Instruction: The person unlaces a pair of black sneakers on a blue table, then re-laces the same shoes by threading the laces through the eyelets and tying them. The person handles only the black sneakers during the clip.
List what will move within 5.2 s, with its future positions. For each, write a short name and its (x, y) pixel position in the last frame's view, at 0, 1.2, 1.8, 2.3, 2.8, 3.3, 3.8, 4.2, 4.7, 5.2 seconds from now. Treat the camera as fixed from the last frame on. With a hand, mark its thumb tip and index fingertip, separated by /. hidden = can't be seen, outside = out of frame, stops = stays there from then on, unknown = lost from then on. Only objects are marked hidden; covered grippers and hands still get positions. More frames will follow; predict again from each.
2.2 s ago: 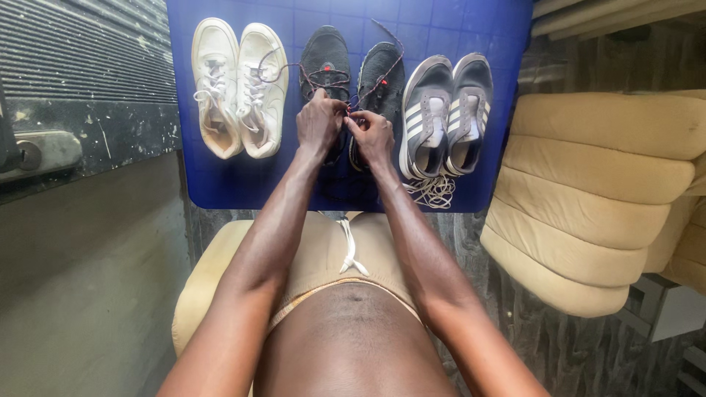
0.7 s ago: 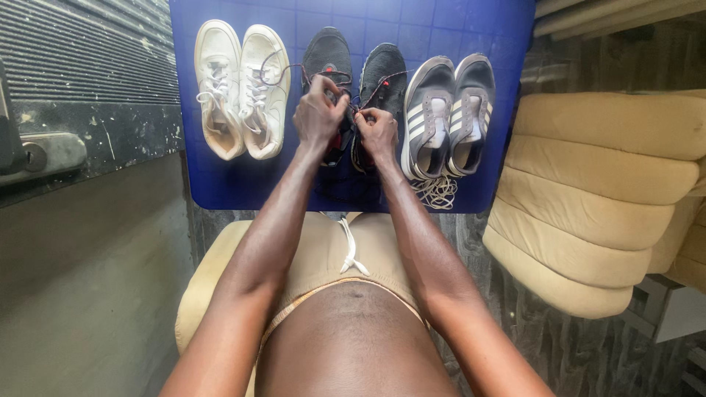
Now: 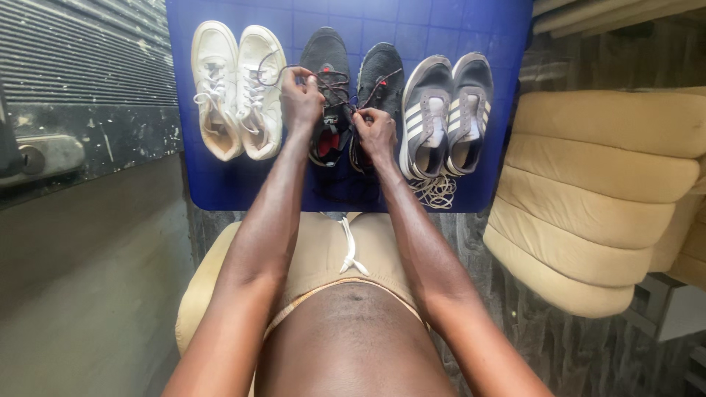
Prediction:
left hand: (315, 76)/(310, 73) (351, 110)/(351, 99) (318, 72)/(318, 70) (330, 68)/(336, 57) (327, 119)/(315, 114) (314, 115)/(309, 112) (311, 117)/(307, 113) (313, 117)/(307, 110) (329, 107)/(325, 104) (359, 103)/(354, 100)
right hand: (355, 114)/(359, 113) (357, 115)/(361, 114) (357, 114)/(360, 114) (356, 114)/(359, 114) (350, 111)/(353, 109) (320, 114)/(323, 106) (318, 113)/(324, 106) (321, 106)/(332, 118) (341, 99)/(339, 108) (353, 105)/(338, 109)

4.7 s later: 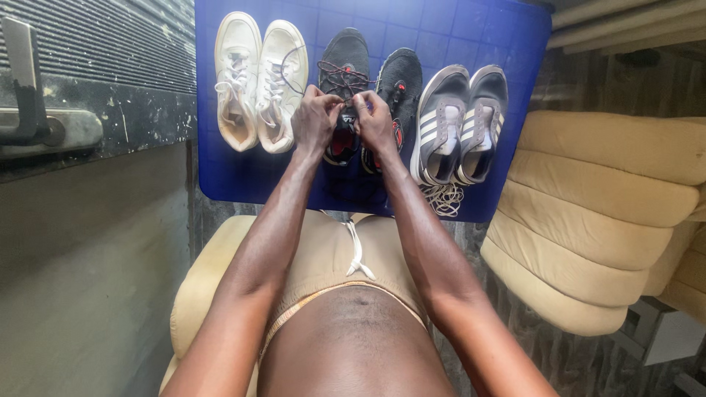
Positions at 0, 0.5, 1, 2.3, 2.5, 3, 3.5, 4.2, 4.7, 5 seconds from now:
black sneaker with red lining: (342, 95) (347, 90) (345, 92) (344, 92) (343, 93) (349, 91) (352, 90) (355, 88) (353, 89) (351, 92)
dark red-speckled shoelace: (338, 84) (348, 79) (350, 87) (359, 85) (357, 83) (351, 77) stops
left hand: (344, 104)/(341, 100) (375, 102)/(370, 98) (355, 101)/(349, 101) (351, 114)/(349, 106) (341, 100)/(337, 100) (348, 104)/(341, 96) (345, 104)/(346, 100) (360, 101)/(361, 87) (377, 95)/(374, 94) (380, 94)/(381, 92)
right hand: (357, 97)/(354, 105) (367, 104)/(352, 106) (391, 92)/(376, 97) (398, 80)/(390, 100) (388, 67)/(374, 82) (364, 100)/(363, 86) (371, 115)/(368, 100) (383, 91)/(388, 95) (381, 104)/(380, 102) (378, 97)/(368, 104)

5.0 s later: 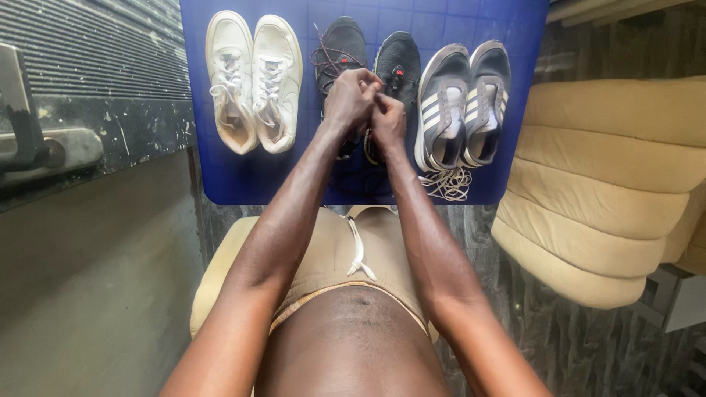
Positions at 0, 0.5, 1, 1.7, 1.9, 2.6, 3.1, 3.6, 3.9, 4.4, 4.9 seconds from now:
dark red-speckled shoelace: (342, 71) (342, 80) (340, 78) (342, 81) (341, 79) (342, 92) (334, 86) (333, 82) (337, 83) (334, 91) (333, 91)
left hand: (372, 87)/(373, 84) (357, 106)/(354, 98) (357, 91)/(355, 89) (356, 106)/(352, 102) (344, 99)/(343, 96) (330, 111)/(321, 102) (328, 104)/(324, 99) (324, 106)/(322, 101) (328, 89)/(326, 106) (338, 111)/(339, 133) (318, 99)/(329, 123)
right hand: (370, 90)/(362, 98) (396, 77)/(384, 85) (353, 104)/(347, 102) (386, 79)/(378, 85) (391, 79)/(386, 95) (400, 99)/(400, 121) (350, 126)/(352, 129) (332, 97)/(331, 99) (326, 110)/(325, 106) (348, 97)/(337, 103) (330, 104)/(329, 104)

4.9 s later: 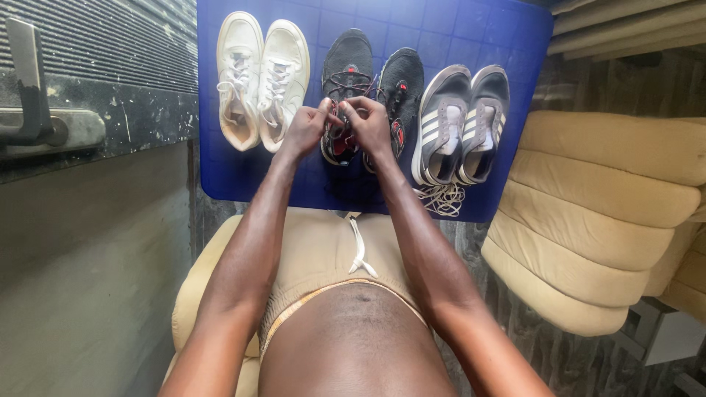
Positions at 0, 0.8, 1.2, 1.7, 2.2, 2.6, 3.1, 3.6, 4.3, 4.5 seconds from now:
dark red-speckled shoelace: (346, 95) (349, 96) (343, 92) (339, 83) (342, 76) (353, 81) (349, 81) (354, 80) (352, 71) (354, 72)
left hand: (331, 102)/(339, 126) (344, 136)/(344, 148) (312, 97)/(317, 112) (302, 4)/(315, 23) (318, 76)/(321, 81) (332, 80)/(335, 68) (359, 82)/(359, 84) (360, 68)/(358, 66) (368, 66)/(348, 62) (369, 64)/(360, 73)
right hand: (343, 106)/(341, 107) (345, 109)/(341, 115) (348, 104)/(343, 96) (332, 118)/(332, 100) (344, 112)/(341, 94) (383, 100)/(378, 81) (369, 132)/(358, 133) (371, 91)/(373, 83) (366, 58)/(368, 58) (367, 58)/(369, 59)

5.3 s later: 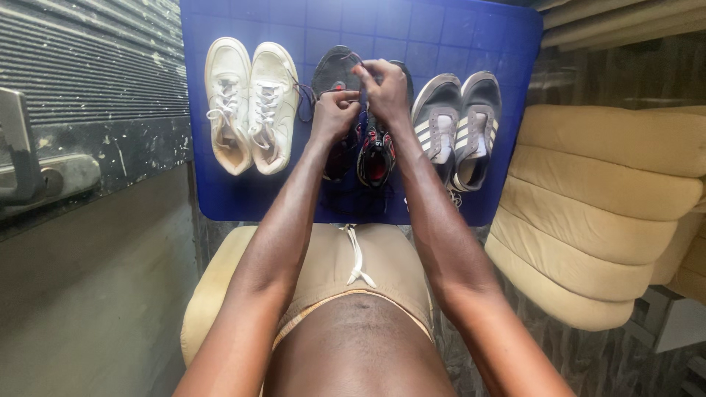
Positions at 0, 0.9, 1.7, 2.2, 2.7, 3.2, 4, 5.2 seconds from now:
black sneaker with red lining: (338, 110) (336, 114) (336, 114) (338, 112) (344, 107) (340, 116) (344, 124) (342, 127)
left hand: (356, 99)/(356, 97) (343, 59)/(348, 60) (323, 110)/(318, 111) (329, 98)/(325, 100) (338, 102)/(334, 100) (335, 160)/(322, 137) (330, 114)/(327, 114) (325, 86)/(327, 86)
right hand: (359, 69)/(356, 67) (366, 85)/(365, 84) (376, 97)/(372, 93) (342, 113)/(340, 106) (337, 106)/(336, 106) (334, 105)/(339, 104) (339, 117)/(333, 114) (324, 120)/(323, 113)

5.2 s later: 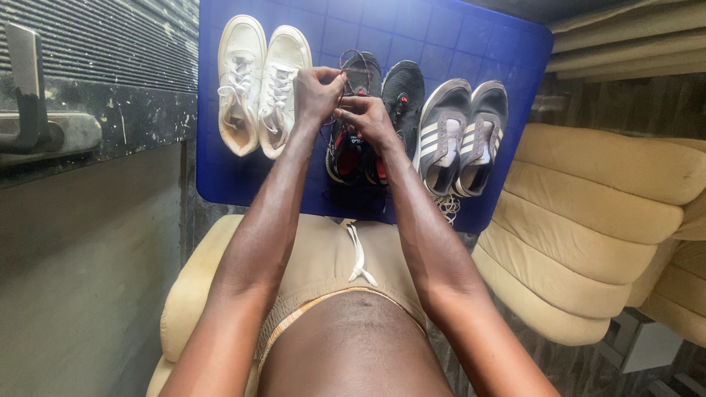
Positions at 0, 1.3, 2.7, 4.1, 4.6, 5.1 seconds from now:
dark red-speckled shoelace: (350, 94) (349, 87) (349, 93) (351, 85) (364, 97) (358, 93)
left hand: (341, 74)/(342, 74) (345, 79)/(342, 76) (342, 123)/(332, 106) (382, 96)/(380, 92) (371, 111)/(372, 103) (381, 88)/(385, 82)
right hand: (337, 108)/(336, 101) (344, 102)/(346, 96) (370, 90)/(367, 86) (374, 107)/(371, 112) (401, 86)/(390, 88) (372, 107)/(366, 112)

